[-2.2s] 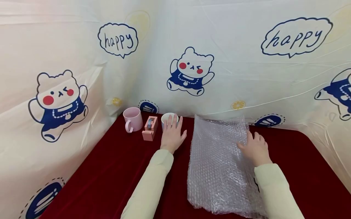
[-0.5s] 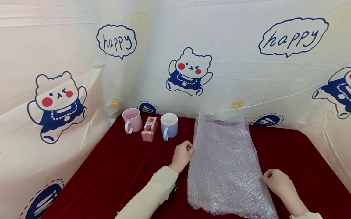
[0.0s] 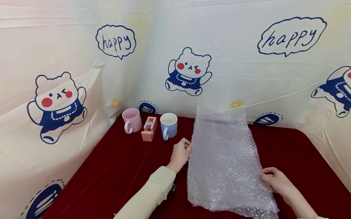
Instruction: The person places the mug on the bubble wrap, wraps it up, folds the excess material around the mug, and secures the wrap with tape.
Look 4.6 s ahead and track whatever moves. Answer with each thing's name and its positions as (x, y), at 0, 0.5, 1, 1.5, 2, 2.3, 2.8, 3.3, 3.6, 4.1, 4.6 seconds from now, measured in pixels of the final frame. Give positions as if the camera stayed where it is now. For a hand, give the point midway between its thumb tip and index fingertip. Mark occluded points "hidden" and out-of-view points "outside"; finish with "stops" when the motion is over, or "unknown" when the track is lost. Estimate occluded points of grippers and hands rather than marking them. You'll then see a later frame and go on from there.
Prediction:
clear bubble wrap sheet: (225, 159) (228, 161) (229, 165) (228, 167) (228, 167) (229, 168) (231, 166) (226, 162) (224, 162) (219, 170) (218, 170)
left hand: (188, 146) (187, 152) (187, 168) (182, 161) (176, 141) (176, 139) (174, 142) (168, 152) (166, 161) (164, 176) (158, 171)

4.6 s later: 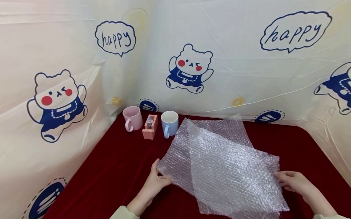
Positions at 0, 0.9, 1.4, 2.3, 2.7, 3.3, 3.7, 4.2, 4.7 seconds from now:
left hand: (160, 169) (157, 162) (159, 167) (162, 165) (162, 167) (159, 160) (155, 136) (162, 129) (161, 129)
right hand: (271, 175) (272, 183) (271, 163) (266, 161) stops

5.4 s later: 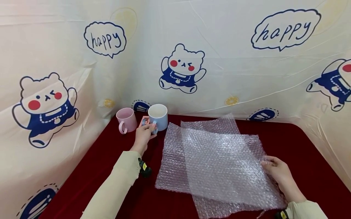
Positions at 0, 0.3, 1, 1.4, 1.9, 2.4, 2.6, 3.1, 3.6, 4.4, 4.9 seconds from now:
light blue mug: (158, 117) (163, 114) (197, 125) (210, 144) (214, 153) stops
left hand: (149, 124) (152, 122) (182, 134) (193, 151) (198, 160) (199, 160) (198, 160) (199, 159) (194, 153) (163, 135) (164, 135)
right hand: (259, 161) (259, 161) (259, 161) (259, 161) (259, 162) (259, 162) (259, 161) (260, 162) (258, 173) (267, 185) (268, 179)

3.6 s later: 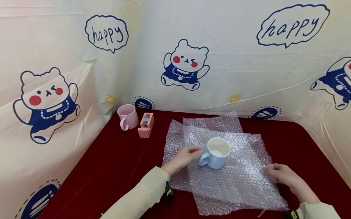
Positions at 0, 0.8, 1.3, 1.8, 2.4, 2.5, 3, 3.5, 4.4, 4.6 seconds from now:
clear bubble wrap sheet: (217, 164) (216, 164) (216, 164) (214, 162) (208, 161) (208, 161) (207, 160) stops
left hand: (196, 151) (164, 132) (166, 132) (167, 130) (169, 129) stops
right hand: (260, 171) (270, 184) (271, 177) (261, 157) (246, 142) (242, 141) (226, 146) (217, 155) (216, 161) (218, 164)

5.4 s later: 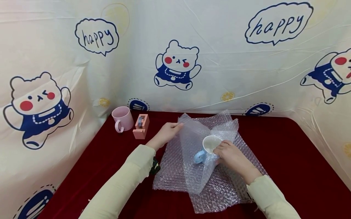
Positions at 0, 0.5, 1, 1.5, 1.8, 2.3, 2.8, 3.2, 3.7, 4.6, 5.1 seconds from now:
left hand: (179, 125) (190, 131) (200, 134) (206, 138) (206, 136) (202, 140) (204, 141) (204, 141) (202, 139) stops
right hand: (212, 162) (212, 162) (213, 162) (213, 162) (211, 162) (209, 159) (210, 155) (209, 156) (210, 150) (215, 142) (217, 142)

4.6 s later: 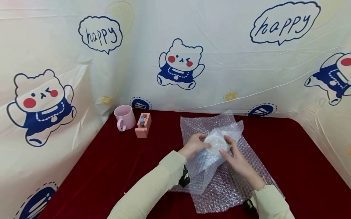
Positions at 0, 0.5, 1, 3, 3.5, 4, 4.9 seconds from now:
right hand: (218, 143) (220, 142) (221, 141) (229, 129) unknown

